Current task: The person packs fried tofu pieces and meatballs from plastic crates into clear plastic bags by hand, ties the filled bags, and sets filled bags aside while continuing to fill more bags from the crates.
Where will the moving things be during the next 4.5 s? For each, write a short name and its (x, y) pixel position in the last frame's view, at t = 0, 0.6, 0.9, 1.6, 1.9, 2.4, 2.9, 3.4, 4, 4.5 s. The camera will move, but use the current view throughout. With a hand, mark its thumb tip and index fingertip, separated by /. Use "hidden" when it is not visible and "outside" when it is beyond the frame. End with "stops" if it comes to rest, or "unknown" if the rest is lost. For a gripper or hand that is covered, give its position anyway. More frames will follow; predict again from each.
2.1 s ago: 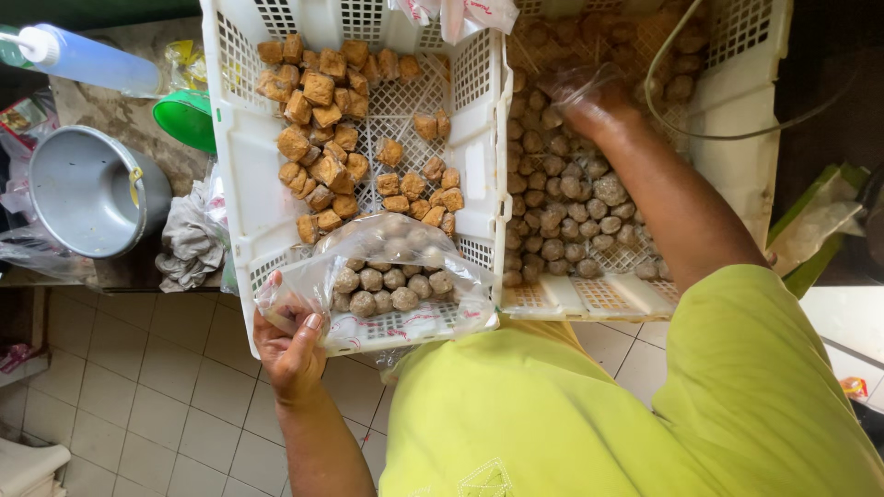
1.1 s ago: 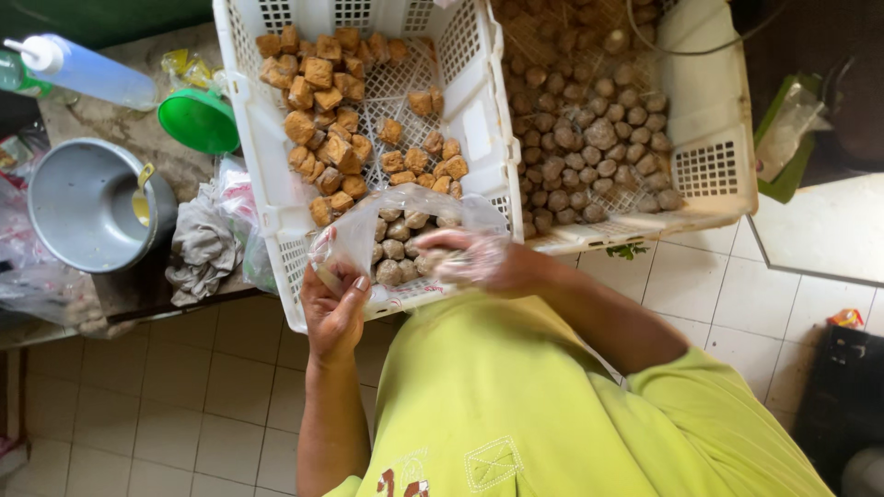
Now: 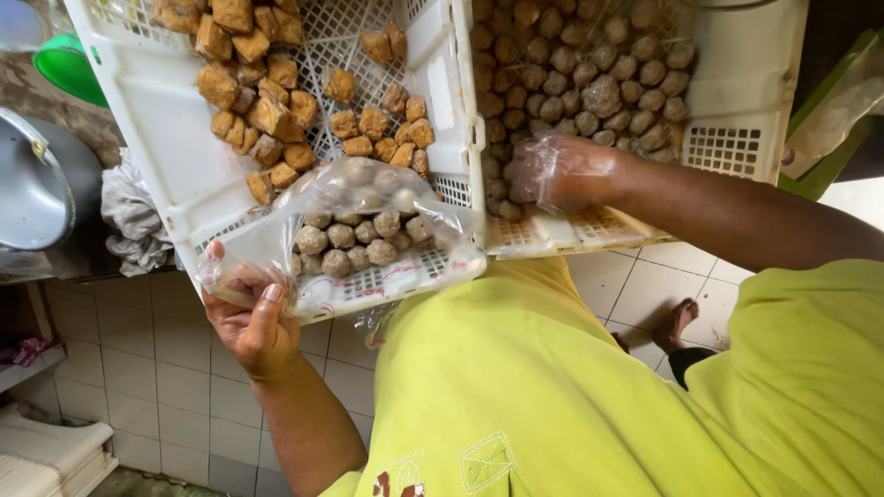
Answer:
meatball with white spot: hidden hidden hidden hidden hidden hidden (555, 154) (564, 154) (584, 129) (584, 129)
left hand: (276, 292)/(219, 243) (279, 292)/(224, 244) (284, 289)/(231, 242) (288, 289)/(241, 235) (285, 291)/(236, 238) stops
right hand: (524, 189)/(517, 179) (561, 190)/(542, 175) (561, 196)/(532, 185) (373, 294)/(343, 254) (503, 177)/(501, 165) (559, 181)/(551, 173) (549, 183)/(562, 112) (556, 167)/(555, 144) (511, 8)/outside (485, 68)/(489, 35)

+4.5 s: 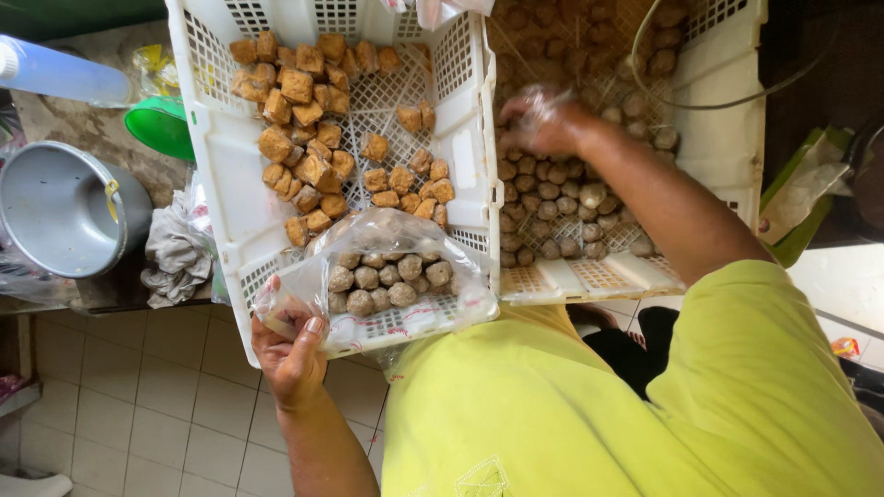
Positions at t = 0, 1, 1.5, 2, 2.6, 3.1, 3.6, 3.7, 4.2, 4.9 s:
clear plastic bag of meatballs: (384, 273) (380, 274) (386, 273) (373, 260) (383, 278) (367, 252) (369, 264) stops
gray metal pot: (72, 210) (72, 210) (72, 210) (72, 210) (72, 210) (72, 210) (55, 202) (69, 184) (95, 201) (155, 250)
yellow plastic ladle: (112, 199) (112, 199) (112, 199) (112, 199) (112, 199) (102, 206) (36, 162) (19, 166) (57, 249) (158, 261)
round meatball: hidden hidden (577, 135) (381, 291) hidden hidden hidden hidden hidden hidden
left hand: (315, 325)/(276, 279) (316, 325)/(277, 279) (321, 324)/(285, 278) (334, 298)/(309, 261) (364, 309)/(353, 269) (372, 305)/(378, 264) (73, 254)/(92, 252) (81, 234)/(103, 236) (127, 273)/(135, 270) (200, 312)/(202, 309)
right hand: (504, 139)/(508, 113) (515, 164)/(521, 165) (596, 134)/(558, 124) (395, 312)/(378, 285) (387, 246)/(385, 215) (106, 179)/(98, 139) (108, 161)/(115, 146) (96, 168)/(106, 153) (99, 239)/(86, 222) (198, 277)/(205, 277)

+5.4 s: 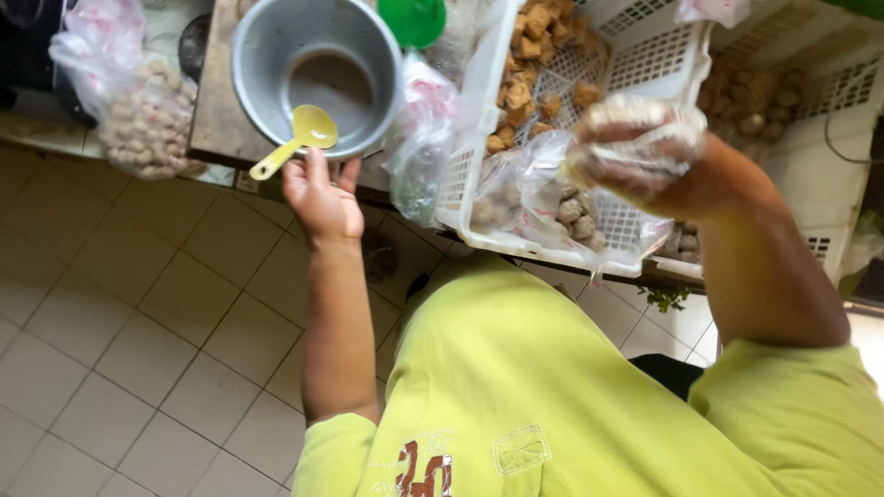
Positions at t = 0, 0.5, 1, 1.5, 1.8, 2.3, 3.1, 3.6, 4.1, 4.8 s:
clear plastic bag of meatballs: (546, 196) (546, 196) (551, 193) (543, 197) (558, 203) (558, 204) (560, 202) (567, 214) (558, 206) (560, 199)
gray metal pot: (318, 75) (309, 47) stops
left hand: (310, 149)/(313, 140) (314, 158)/(296, 141) (540, 173)/(530, 133) (537, 168)/(538, 164) (507, 205)/(521, 192) (508, 222)/(528, 218) (513, 219)/(536, 211) (531, 231)/(540, 199) (495, 246)/(506, 225) (513, 217)/(517, 192)
right hand: (564, 173)/(560, 169) (542, 233)/(545, 227) (524, 222)/(517, 204) (514, 240)/(500, 217) (541, 239)/(519, 203) (531, 247)/(502, 233) (546, 235)/(532, 203) (634, 252)/(643, 245) (565, 281)/(566, 274) (532, 144)/(529, 141)

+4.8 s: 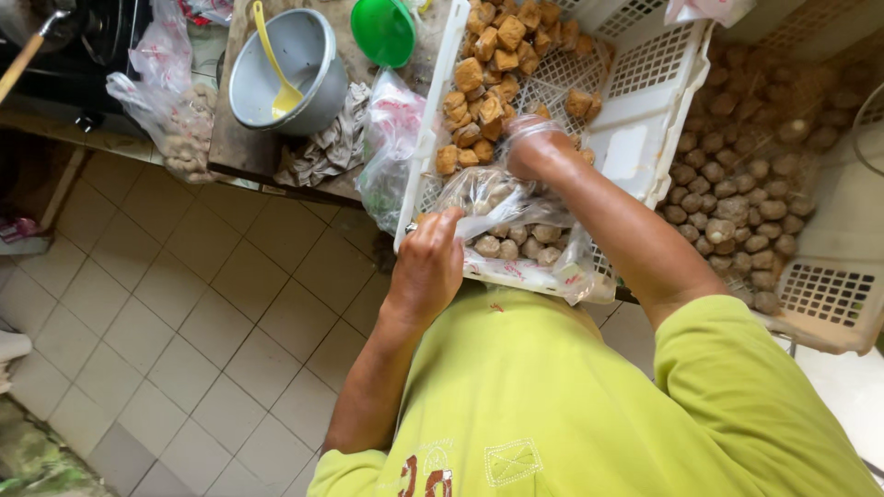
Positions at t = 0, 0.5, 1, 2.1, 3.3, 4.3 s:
clear plastic bag of meatballs: (508, 224) (521, 236) (538, 237) (591, 201) (520, 187) (542, 208)
left hand: (460, 240)/(459, 216) (506, 198)/(504, 196) (478, 217)/(496, 192) (563, 180)/(591, 179) (544, 162)/(575, 167) (525, 227)/(543, 178)
right hand: (528, 155)/(528, 151) (532, 248)/(535, 219) (633, 293)/(651, 284) (660, 38)/(688, 10) (568, 224)/(569, 213) (572, 256)/(588, 205)

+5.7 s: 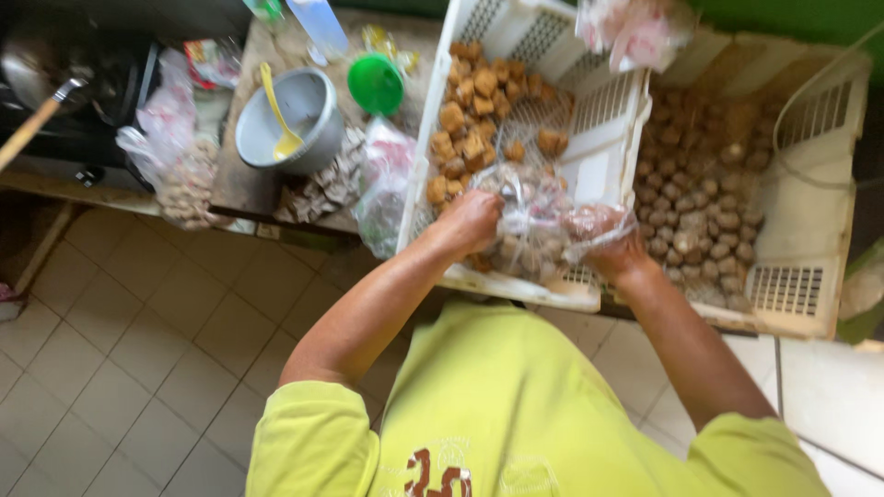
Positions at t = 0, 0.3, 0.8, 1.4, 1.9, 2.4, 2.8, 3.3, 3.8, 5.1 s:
left hand: (494, 216)/(496, 218) (511, 243)/(513, 248) (537, 229)/(539, 240) (529, 236)/(557, 214) (521, 234)/(536, 230) (551, 232)/(563, 217) (548, 236)/(562, 198) (543, 227)/(554, 235) (529, 252)/(527, 243) (518, 207)/(515, 212)
right hand: (565, 230)/(563, 225) (562, 223)/(553, 225) (525, 258)/(525, 244) (536, 247)/(530, 247) (591, 248)/(595, 243) (583, 219)/(580, 218) (599, 225)/(598, 218) (575, 264)/(580, 256) (534, 228)/(548, 222) (529, 223)/(542, 205)

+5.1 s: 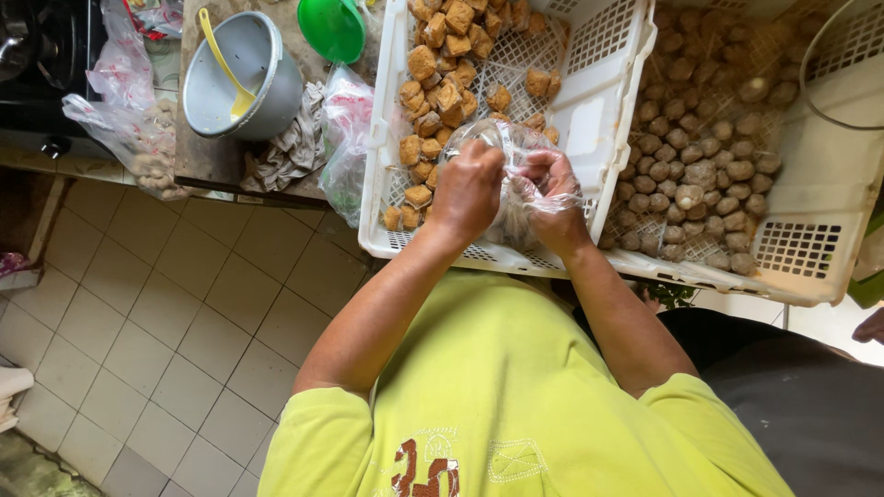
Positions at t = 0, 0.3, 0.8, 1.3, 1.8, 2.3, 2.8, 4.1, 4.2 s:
clear plastic bag of meatballs: (503, 177) (500, 176) (496, 170) (487, 179) (391, 301) (338, 386) (387, 281) (382, 297) (382, 297)
left hand: (498, 165)/(496, 170) (511, 179)/(500, 185) (535, 172)/(532, 170) (333, 344)/(337, 343) (345, 434)/(347, 431) (409, 415)/(398, 399) (431, 391)/(405, 388) (350, 402)/(355, 397) (343, 407)/(347, 405)
right hand: (513, 181)/(527, 160) (515, 183)/(527, 157) (505, 199)/(506, 176) (527, 179)/(546, 165) (487, 388)/(500, 376) (456, 434)/(467, 435) (425, 284)/(436, 276) (517, 367)/(520, 373) (514, 374)/(521, 374)

